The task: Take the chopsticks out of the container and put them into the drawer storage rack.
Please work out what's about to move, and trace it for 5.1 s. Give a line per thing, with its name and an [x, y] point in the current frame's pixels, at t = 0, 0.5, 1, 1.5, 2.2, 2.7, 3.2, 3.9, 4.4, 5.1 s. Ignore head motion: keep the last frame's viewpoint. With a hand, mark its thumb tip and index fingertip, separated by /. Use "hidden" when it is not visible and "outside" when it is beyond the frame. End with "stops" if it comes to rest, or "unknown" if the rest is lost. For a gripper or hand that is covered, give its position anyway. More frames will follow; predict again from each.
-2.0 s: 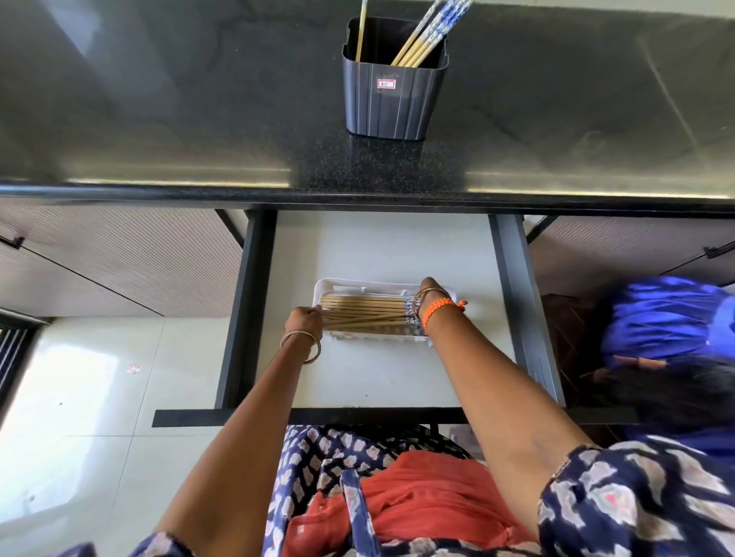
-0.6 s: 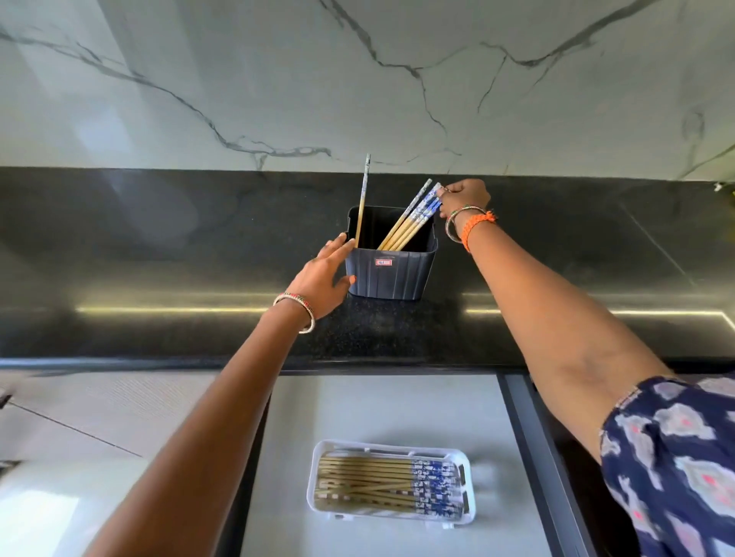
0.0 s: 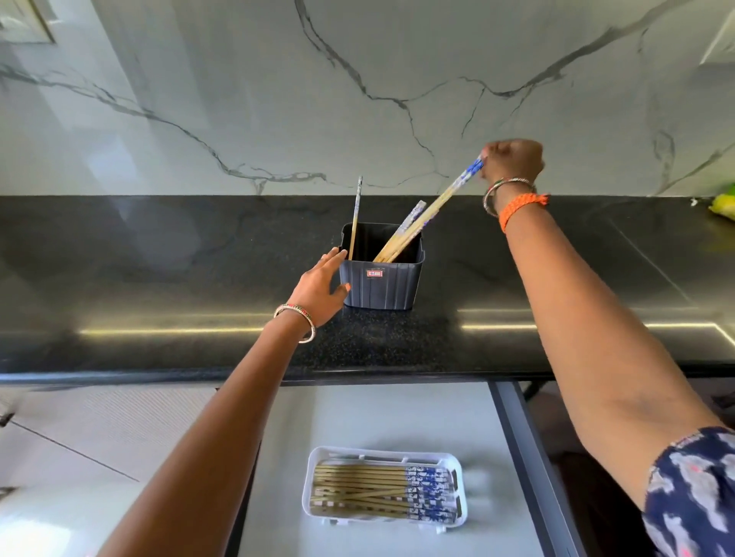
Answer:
pair of wooden chopsticks with blue ends: [427, 214] [417, 307] [399, 484] [397, 486] [377, 490] [371, 491] hidden hidden hidden hidden
pair of wooden chopsticks with blue ends: hidden hidden hidden hidden hidden hidden [399, 238] [394, 243] [441, 214] [382, 462]
left hand: [347, 284]/[344, 245] [316, 371]/[325, 348] [309, 490]/[310, 483] [305, 496]/[311, 506] [300, 495]/[304, 497] [305, 502]/[301, 490] [334, 267]/[344, 246] [332, 274]/[351, 243] [329, 285]/[340, 243] [291, 478]/[294, 470]
right hand: [488, 156]/[477, 163] [495, 317]/[503, 312] [458, 467]/[453, 464] [464, 477]/[449, 469] [420, 490]/[404, 480] [412, 495]/[395, 493] [438, 226]/[430, 218] [424, 211]/[423, 214] [504, 182]/[501, 174] [449, 451]/[444, 448]

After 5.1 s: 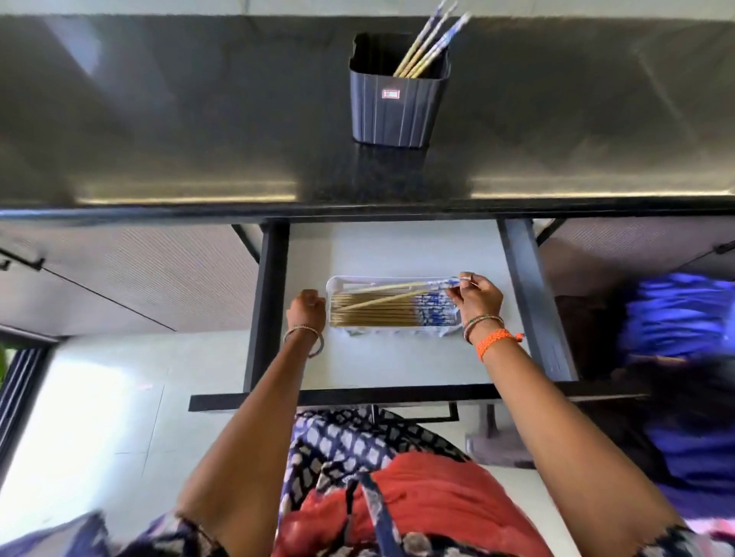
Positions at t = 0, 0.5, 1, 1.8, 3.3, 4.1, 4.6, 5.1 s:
pair of wooden chopsticks with blue ends: [400, 292] [396, 300] [392, 302] [386, 307] hidden hidden hidden hidden
pair of wooden chopsticks with blue ends: [432, 55] [432, 55] [432, 55] [432, 55] [423, 64] [408, 213] [397, 300] [387, 307]
left hand: [318, 303]/[319, 299] [332, 311]/[326, 301] [330, 311]/[325, 303] [332, 312]/[331, 309] [360, 95]/[367, 57] [319, 221]/[323, 210] [326, 304]/[325, 302] [325, 316]/[333, 319]
right hand: [462, 281]/[459, 277] [460, 292]/[452, 288] [439, 311]/[432, 299] [433, 304]/[418, 297] [454, 20]/[447, 43] [473, 199]/[465, 207] [450, 293]/[440, 303] [426, 297]/[424, 290]

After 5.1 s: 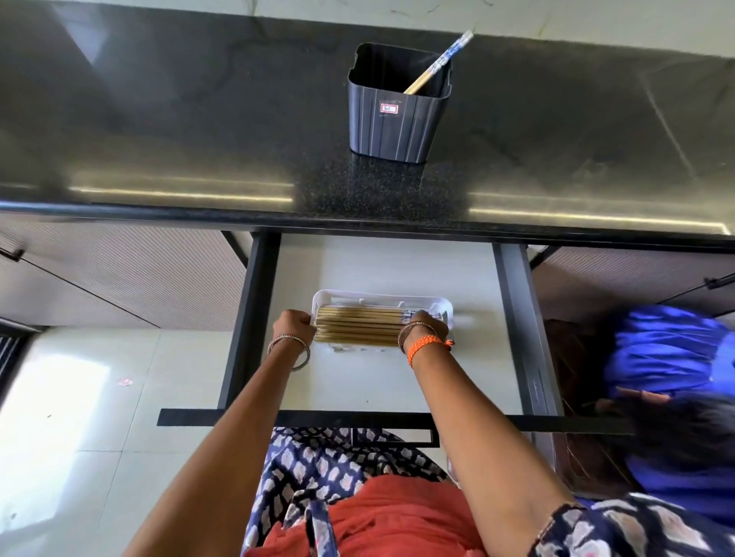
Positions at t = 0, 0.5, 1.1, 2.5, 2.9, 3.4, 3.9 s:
pair of wooden chopsticks with blue ends: [428, 74] [428, 74] [422, 80] [385, 327] [379, 328] [375, 333] hidden
white plastic storage rack: [382, 320] [382, 320] [382, 320] [382, 320] [382, 320] [383, 329] [388, 345]
left hand: [310, 330]/[318, 334] [314, 261]/[316, 247] [352, 116]/[366, 66] [308, 322]/[314, 329] [315, 330]/[314, 316] [313, 345]/[315, 340] [360, 422]/[369, 401]
right hand: [415, 317]/[414, 309] [403, 243]/[408, 239] [450, 30]/[445, 53] [442, 323]/[439, 316] [422, 320]/[420, 327] [414, 346]/[412, 354] [396, 427]/[398, 405]

